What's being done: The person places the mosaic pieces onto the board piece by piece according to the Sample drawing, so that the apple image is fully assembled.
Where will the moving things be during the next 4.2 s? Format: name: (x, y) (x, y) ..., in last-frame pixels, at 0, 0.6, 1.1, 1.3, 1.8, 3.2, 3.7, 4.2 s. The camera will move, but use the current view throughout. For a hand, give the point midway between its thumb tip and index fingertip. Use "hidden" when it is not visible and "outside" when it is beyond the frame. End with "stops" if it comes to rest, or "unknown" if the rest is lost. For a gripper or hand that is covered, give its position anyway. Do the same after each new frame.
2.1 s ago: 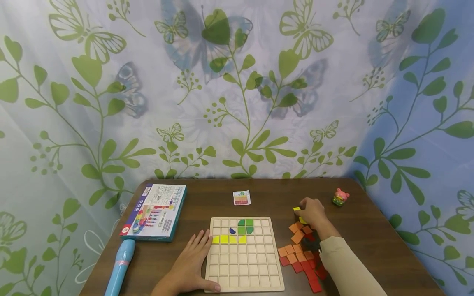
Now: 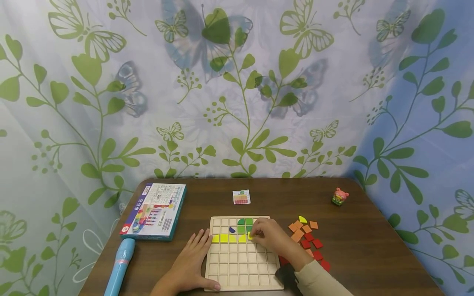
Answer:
right hand: (255, 240) (253, 244) (253, 242) (255, 239) (259, 231) (303, 216) (303, 220) (298, 217)

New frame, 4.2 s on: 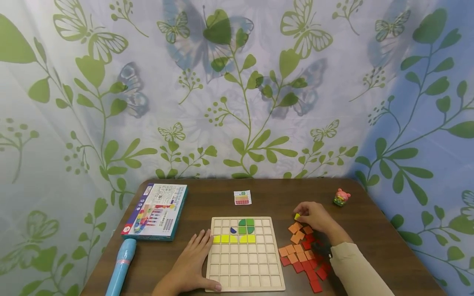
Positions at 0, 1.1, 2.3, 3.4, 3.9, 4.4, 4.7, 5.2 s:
yellow quarter-circle tile: (297, 216) (259, 238) stops
orange square tile: (315, 226) (315, 226) hidden (314, 227) (312, 226) (307, 219) (290, 216) (256, 224)
right hand: (300, 217) (261, 238) (289, 215) (318, 231) (317, 231) (312, 223) (295, 220) (260, 228)

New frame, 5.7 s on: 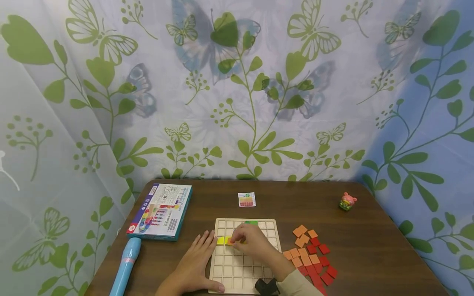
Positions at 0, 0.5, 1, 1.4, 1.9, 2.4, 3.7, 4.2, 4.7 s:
orange square tile: (230, 242) (219, 251) stops
orange square tile: (297, 233) (297, 233) (297, 233) (297, 233) (297, 233) (295, 233) (263, 238) (231, 252) (227, 250)
right hand: (234, 246) (222, 255) (224, 254) (253, 238) (296, 229) (299, 236) (265, 239) (233, 254) (230, 255)

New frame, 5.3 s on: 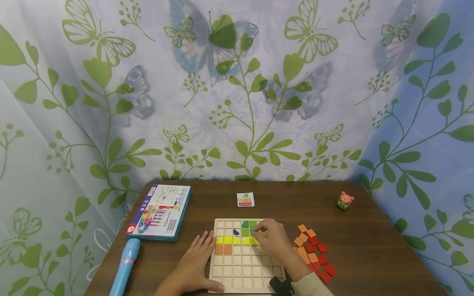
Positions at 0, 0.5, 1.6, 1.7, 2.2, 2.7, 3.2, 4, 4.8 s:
orange square tile: (302, 228) (301, 229) (290, 226) (284, 226) (255, 238) (236, 250) stops
right hand: (258, 234) (303, 226) (292, 229) (287, 230) (257, 240) (239, 256) (239, 255) (304, 228) (310, 233)

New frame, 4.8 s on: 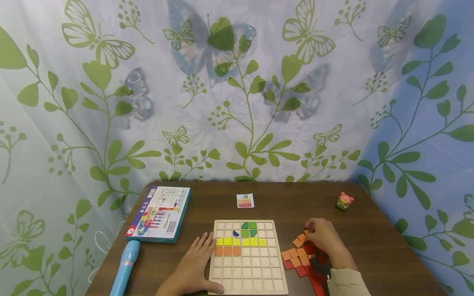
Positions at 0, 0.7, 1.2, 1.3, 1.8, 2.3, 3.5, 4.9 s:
orange square tile: (307, 231) (276, 231) (247, 249) stops
orange square tile: (302, 238) (302, 238) (302, 238) (302, 238) (302, 238) (302, 238) (300, 236) (257, 246)
right hand: (310, 233) (278, 233) (251, 251) (248, 255) (247, 255) (247, 255) (304, 237) (261, 249)

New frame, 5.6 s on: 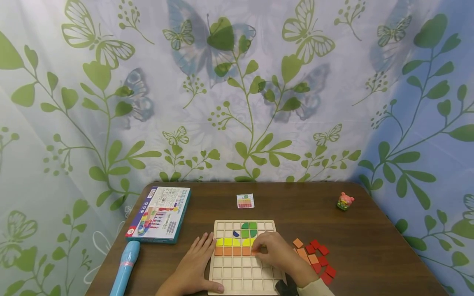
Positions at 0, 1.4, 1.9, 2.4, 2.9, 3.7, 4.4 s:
orange square tile: (298, 243) (297, 243) (294, 241) (285, 237) (265, 246) (263, 251) (264, 250)
right hand: (257, 255) (300, 244) (298, 244) (287, 238) (269, 249) (266, 256) (285, 235)

